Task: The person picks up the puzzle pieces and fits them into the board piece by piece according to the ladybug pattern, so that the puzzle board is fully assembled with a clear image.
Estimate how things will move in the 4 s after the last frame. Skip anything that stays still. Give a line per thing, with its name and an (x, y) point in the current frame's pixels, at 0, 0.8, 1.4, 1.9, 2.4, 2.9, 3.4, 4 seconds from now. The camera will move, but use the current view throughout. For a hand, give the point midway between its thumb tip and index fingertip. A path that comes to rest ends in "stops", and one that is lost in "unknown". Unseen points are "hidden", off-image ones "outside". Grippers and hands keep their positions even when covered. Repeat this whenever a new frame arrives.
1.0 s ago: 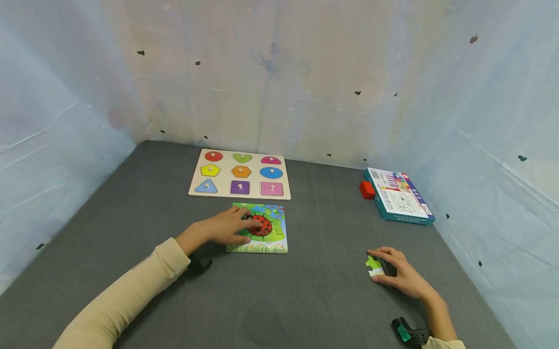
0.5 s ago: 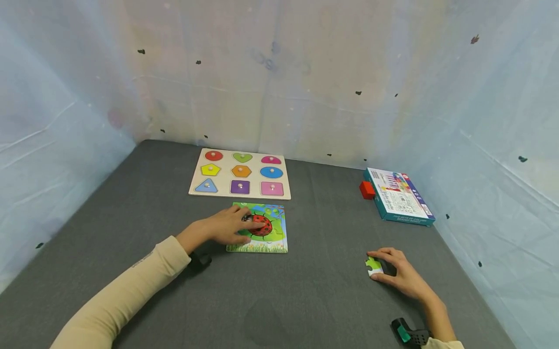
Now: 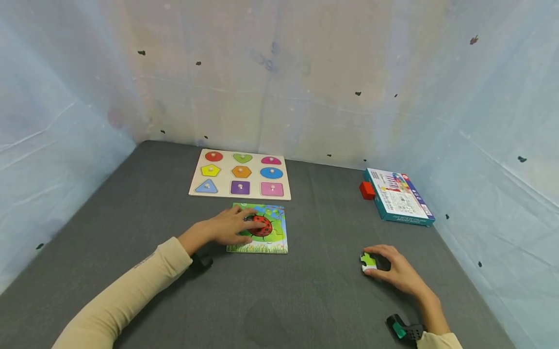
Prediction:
green and white jigsaw piece: (369, 262) (309, 238) (278, 235) (276, 238) stops
right hand: (363, 262) (303, 240) (272, 238) (267, 240) (266, 241) (269, 230) stops

